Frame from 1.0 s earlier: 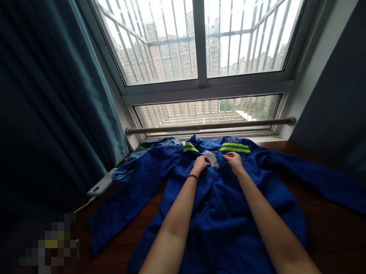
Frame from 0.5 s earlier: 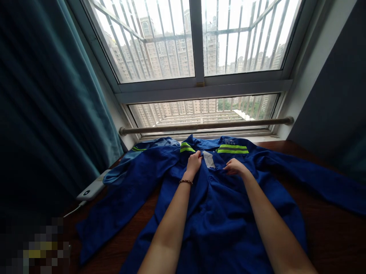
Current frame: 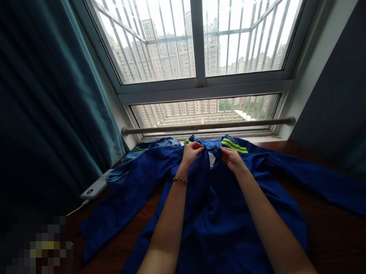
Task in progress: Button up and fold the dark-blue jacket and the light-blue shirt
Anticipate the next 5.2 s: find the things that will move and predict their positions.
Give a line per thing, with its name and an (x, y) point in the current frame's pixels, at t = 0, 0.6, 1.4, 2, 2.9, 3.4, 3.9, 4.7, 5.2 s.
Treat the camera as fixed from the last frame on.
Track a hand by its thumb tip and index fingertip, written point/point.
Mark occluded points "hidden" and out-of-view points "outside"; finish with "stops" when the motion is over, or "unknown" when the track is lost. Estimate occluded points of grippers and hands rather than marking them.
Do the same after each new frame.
dark-blue jacket with reflective stripes: (216, 202) (216, 204) (215, 204) (216, 203) (217, 203) (214, 203) (219, 238) (222, 226) (221, 223)
left hand: (205, 148)/(202, 148) (211, 155)/(210, 155) (215, 155)/(212, 157) (212, 154)/(212, 155) (214, 161)/(215, 160) (205, 161)/(201, 157) (201, 189)/(189, 184) (205, 184)/(207, 181) (198, 150)/(198, 153)
right hand: (220, 149)/(221, 148) (212, 156)/(213, 153) (212, 157)/(213, 157) (214, 154)/(216, 157) (217, 158)/(218, 159) (210, 168)/(212, 168) (214, 194)/(222, 192) (220, 171)/(221, 169) (224, 155)/(225, 149)

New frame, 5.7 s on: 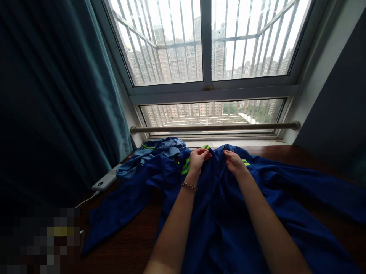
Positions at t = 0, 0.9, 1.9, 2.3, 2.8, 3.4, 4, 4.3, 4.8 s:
left hand: (210, 150)/(209, 152) (216, 155)/(214, 156) (215, 155)/(213, 158) (213, 156)/(213, 158) (217, 158)/(215, 159) (212, 159)/(210, 156) (200, 159)/(203, 161) (200, 169)/(202, 169) (210, 167)/(214, 159)
right hand: (222, 152)/(222, 151) (216, 156)/(216, 155) (214, 158)/(216, 160) (215, 157)/(216, 158) (216, 155)/(217, 157) (216, 161)/(219, 163) (214, 157)/(217, 157) (227, 162)/(228, 163) (228, 164)/(228, 164)

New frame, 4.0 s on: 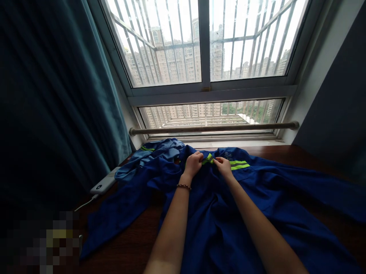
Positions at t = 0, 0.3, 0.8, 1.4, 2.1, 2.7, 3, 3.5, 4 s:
dark-blue jacket with reflective stripes: (219, 216) (220, 217) (221, 217) (221, 215) (220, 200) (221, 192) (219, 193) (219, 195) (219, 191)
left hand: (200, 161)/(203, 162) (200, 170)/(202, 171) (210, 168)/(214, 160) (198, 152)/(198, 145) (171, 147)/(172, 145) (197, 144)/(199, 143) (211, 152)/(206, 157) (209, 161)/(206, 158) (191, 134)/(192, 135)
right hand: (214, 158)/(217, 158) (227, 163)/(228, 164) (228, 164)/(228, 164) (229, 150)/(230, 145) (265, 145)/(265, 142) (239, 142)/(236, 141) (225, 157)/(223, 155) (231, 151)/(233, 150) (241, 138)/(239, 137)

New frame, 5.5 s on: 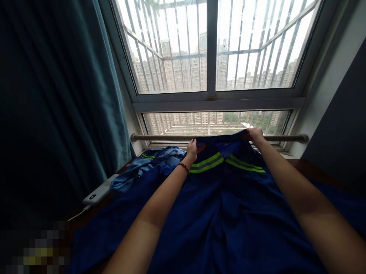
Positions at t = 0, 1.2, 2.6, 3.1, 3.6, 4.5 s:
dark-blue jacket with reflective stripes: (224, 212) (225, 225) (232, 248) (227, 233) (240, 227) (239, 222)
left hand: (197, 139)/(197, 137) (171, 189)/(169, 173) unknown

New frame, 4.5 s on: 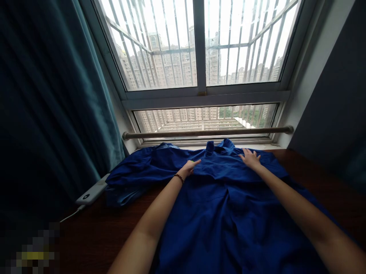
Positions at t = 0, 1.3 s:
dark-blue jacket with reflective stripes: (230, 209) (233, 224)
left hand: (200, 161)/(196, 160) (217, 143)/(219, 140)
right hand: (239, 155)/(242, 149) (266, 152)/(250, 155)

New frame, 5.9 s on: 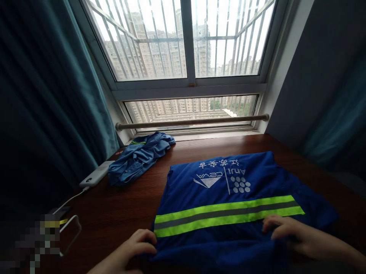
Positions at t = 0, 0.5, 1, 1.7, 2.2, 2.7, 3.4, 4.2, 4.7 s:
dark-blue jacket with reflective stripes: (229, 207) (226, 207) (225, 188) stops
left hand: (149, 248)/(155, 249) (178, 169)/(176, 172) (183, 155)/(179, 150) (230, 268)/(223, 247) (207, 196)/(212, 187) (176, 213)/(189, 213) (196, 180)/(196, 182) (212, 204)/(214, 185) (167, 194)/(158, 192)
right hand: (286, 235)/(277, 233) (266, 162)/(273, 167) (256, 156)/(259, 152) (246, 254)/(238, 246) (250, 195)/(251, 196) (276, 208)/(263, 207) (241, 181)/(241, 174) (227, 209)/(223, 188) (286, 189)/(292, 185)

